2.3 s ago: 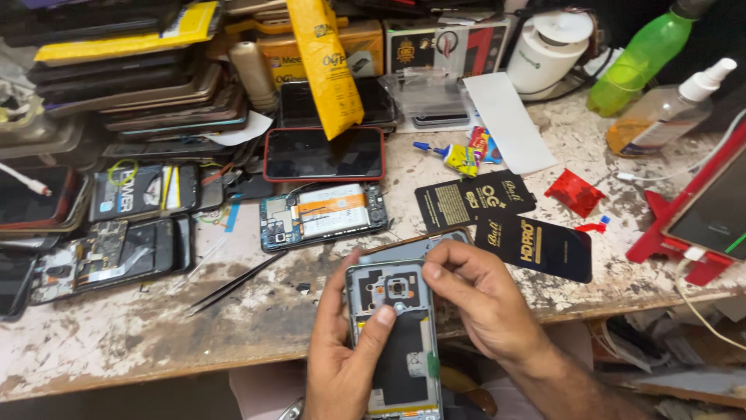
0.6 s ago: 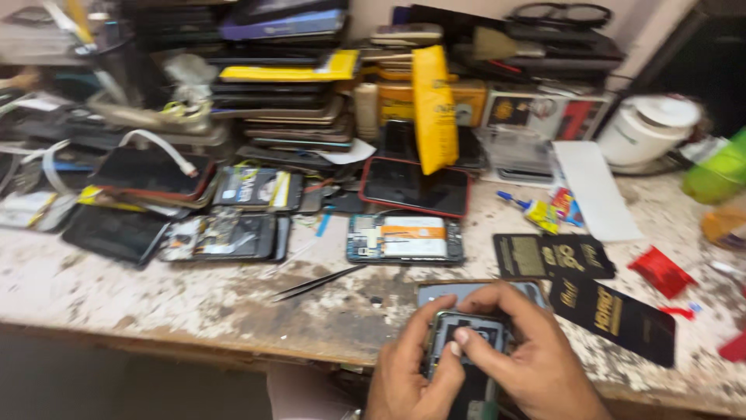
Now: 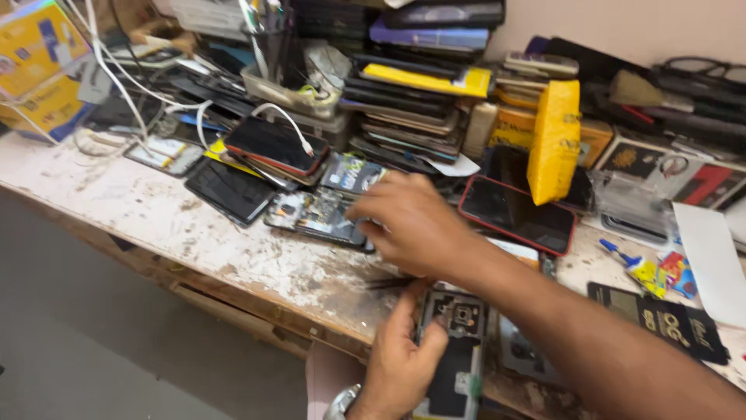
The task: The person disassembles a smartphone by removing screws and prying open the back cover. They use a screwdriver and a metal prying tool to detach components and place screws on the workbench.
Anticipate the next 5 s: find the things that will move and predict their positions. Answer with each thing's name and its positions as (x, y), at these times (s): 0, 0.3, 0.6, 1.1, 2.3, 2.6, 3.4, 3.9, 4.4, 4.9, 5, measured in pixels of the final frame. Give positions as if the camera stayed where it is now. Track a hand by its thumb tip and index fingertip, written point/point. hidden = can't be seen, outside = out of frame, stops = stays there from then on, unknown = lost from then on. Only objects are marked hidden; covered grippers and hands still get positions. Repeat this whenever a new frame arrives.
green smartphone with back removed: (451, 359) (447, 353) (454, 345) hidden hidden (459, 313) (556, 410) (507, 373) (483, 352) (486, 361) (484, 362)
left hand: (437, 320)/(431, 273) (436, 319)/(433, 278) (440, 320)/(440, 277) (452, 256)/(452, 219) (445, 256)/(440, 214) (448, 287)/(439, 237) (535, 373)/(524, 306) (494, 331)/(477, 272) (472, 319)/(457, 266) (475, 320)/(463, 270) (476, 320)/(462, 270)
right hand: (365, 232)/(355, 223) (330, 211)/(330, 210) (332, 197)/(330, 192) (339, 234)/(335, 237) (390, 232)/(338, 218) (463, 242)/(446, 219) (627, 377)/(615, 385) (695, 386)/(725, 335) (622, 398)/(643, 327) (619, 354)/(629, 351) (609, 354)/(628, 348)

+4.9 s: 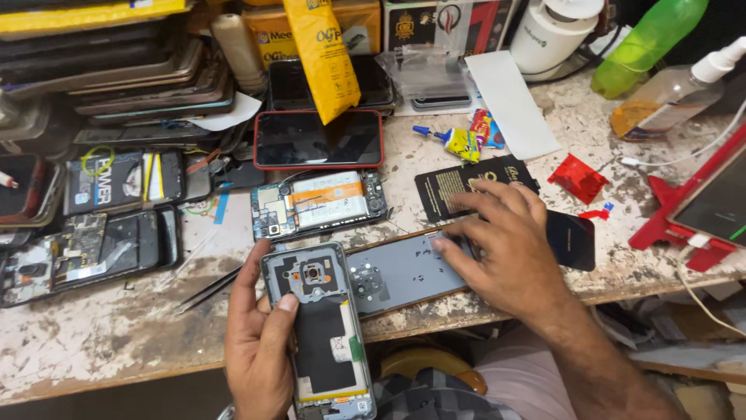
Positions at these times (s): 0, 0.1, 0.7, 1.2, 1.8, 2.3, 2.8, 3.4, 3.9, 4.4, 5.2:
green smartphone with back removed: (318, 335) (317, 336) (319, 336) (360, 370) (366, 383) (372, 376) (374, 375) (359, 375) (331, 339) (313, 308) (248, 320)
small SIM tray: hidden hidden hidden hidden (442, 292) (436, 312) (422, 331) hidden hidden hidden hidden
left hand: (286, 302)/(260, 249) (288, 302)/(260, 249) (290, 302)/(265, 246) (341, 372)/(316, 302) (344, 383)/(319, 321) (351, 378)/(337, 310) (354, 376)/(341, 309) (336, 356)/(299, 291) (295, 321)/(234, 277) (318, 323)/(274, 271) (238, 330)/(251, 270)
right hand: (439, 252)/(449, 241) (431, 257)/(448, 239) (446, 263)/(448, 254) (464, 251)/(442, 226) (467, 295)/(463, 281) (462, 318)/(460, 291) (442, 337)/(437, 317) (452, 366)/(446, 296) (413, 401)/(383, 331) (404, 385)/(370, 322) (442, 241)/(437, 220)

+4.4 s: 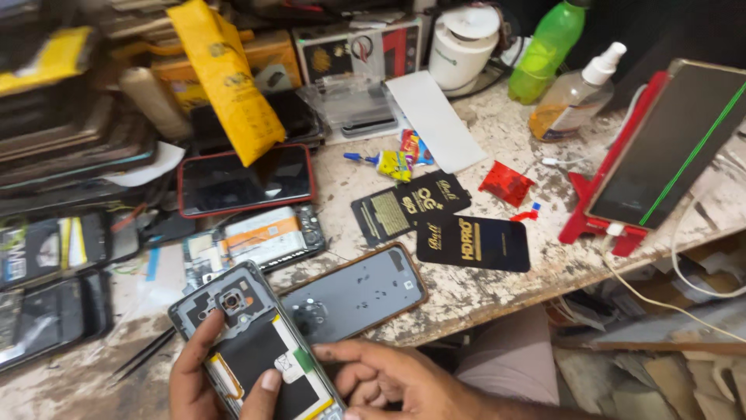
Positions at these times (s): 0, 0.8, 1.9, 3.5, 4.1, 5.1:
green smartphone with back removed: (259, 354) (179, 382) (74, 354) outside (356, 352) (312, 345)
left hand: (270, 368)/(218, 321) (169, 395)/(179, 328) (38, 351)/outside outside (328, 377)/(324, 289) (299, 335)/(290, 283)
right hand: (355, 418)/(318, 358) (385, 263)/(378, 243) (348, 336)/(332, 321) (404, 350)/(393, 317) (414, 372)/(404, 351) (400, 248)/(412, 203)

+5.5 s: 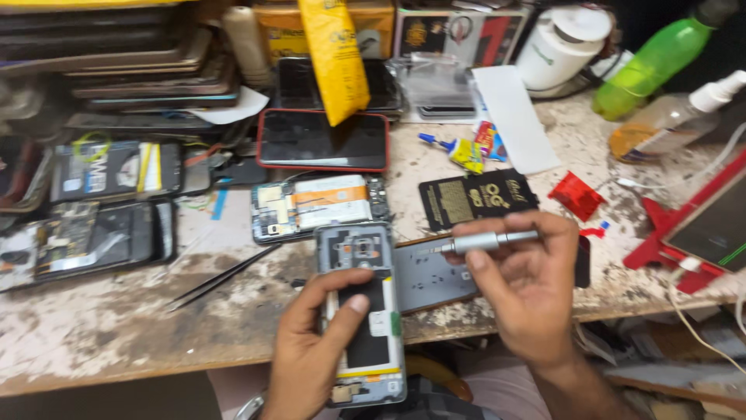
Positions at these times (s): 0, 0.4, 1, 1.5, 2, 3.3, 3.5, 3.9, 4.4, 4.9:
green smartphone with back removed: (362, 315) (360, 316) (361, 315) (366, 324) (363, 327) (366, 327) (369, 332) (371, 323) (369, 319) (366, 313)
silver precision screwdriver: (480, 241) (435, 281) (434, 288) (413, 245) (374, 253) hidden hidden hidden hidden (409, 211)
left hand: (359, 303)/(364, 277) (368, 307)/(369, 295) (366, 304)/(370, 296) (362, 320)/(377, 288) (361, 324)/(378, 290) (365, 321)/(380, 288) (367, 318)/(380, 288) (368, 314)/(378, 284) (370, 309)/(375, 280) (365, 312)/(371, 277)
right hand: (473, 254)/(509, 219) (433, 298)/(469, 261) (433, 305)/(467, 272) (414, 266)/(444, 235) (373, 273)/(389, 249) (361, 275)/(342, 231) (356, 275)/(338, 230) (356, 272)/(330, 229) (356, 264)/(332, 223) (413, 233)/(417, 199)

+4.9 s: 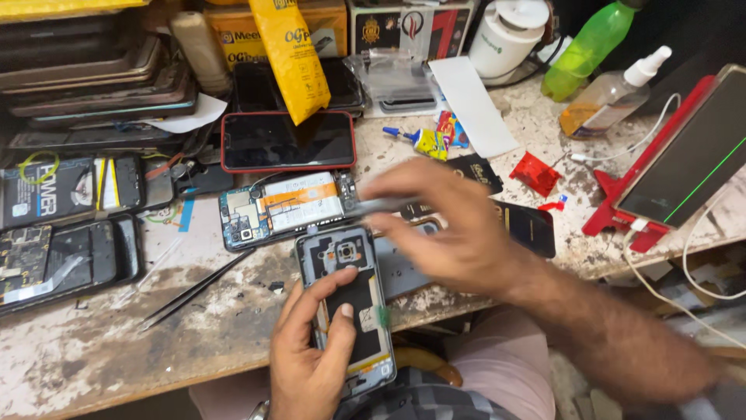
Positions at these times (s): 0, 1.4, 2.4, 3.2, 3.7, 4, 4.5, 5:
green smartphone with back removed: (346, 313) (342, 290) (338, 292) (341, 299) (344, 302) (340, 296) (308, 273) (311, 276)
silver precision screwdriver: (379, 207) (493, 255) (465, 253) (397, 289) (397, 293) (409, 286) (408, 316) (398, 319)
left hand: (345, 311)/(348, 276) (346, 304)/(331, 249) (338, 293)/(336, 269) (339, 295)/(341, 283) (341, 296)/(345, 285) (327, 293)/(333, 263) (324, 302)/(285, 242) (326, 306)/(286, 244)
right hand: (385, 227)/(385, 193) (486, 257)/(504, 233) (461, 263)/(494, 238) (393, 302)/(413, 279) (395, 307)/(413, 284) (407, 301)/(429, 276) (419, 333)/(424, 312) (413, 343)/(406, 324)

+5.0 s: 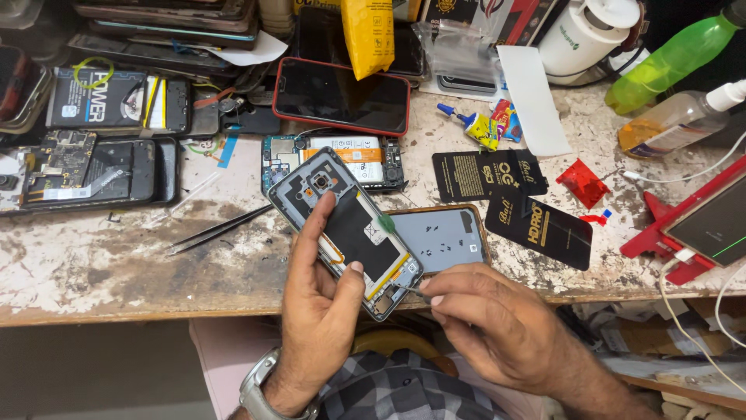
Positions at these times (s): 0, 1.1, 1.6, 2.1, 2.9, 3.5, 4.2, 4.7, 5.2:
green smartphone with back removed: (347, 233) (342, 233) (335, 248) (332, 246) (321, 240) (333, 237) (355, 248) (356, 247) (368, 252)
silver precision screwdriver: (431, 294) (483, 269) (466, 273) (452, 275) (444, 277) (538, 213) (527, 226) (482, 253) (476, 236)
left hand: (357, 267)/(328, 196) (353, 265)/(318, 196) (340, 280)/(283, 200) (331, 281)/(245, 202) (327, 276)/(239, 200) (328, 266)/(286, 186) (353, 255)/(317, 185) (356, 255)/(320, 187) (371, 254)/(375, 227)
right hand: (439, 320)/(442, 300) (490, 287)/(492, 270) (470, 291)/(474, 272) (473, 297)/(450, 273) (473, 294)/(419, 270) (542, 214)/(531, 201) (514, 238)/(557, 194) (470, 268)/(499, 235) (480, 252)/(508, 221)

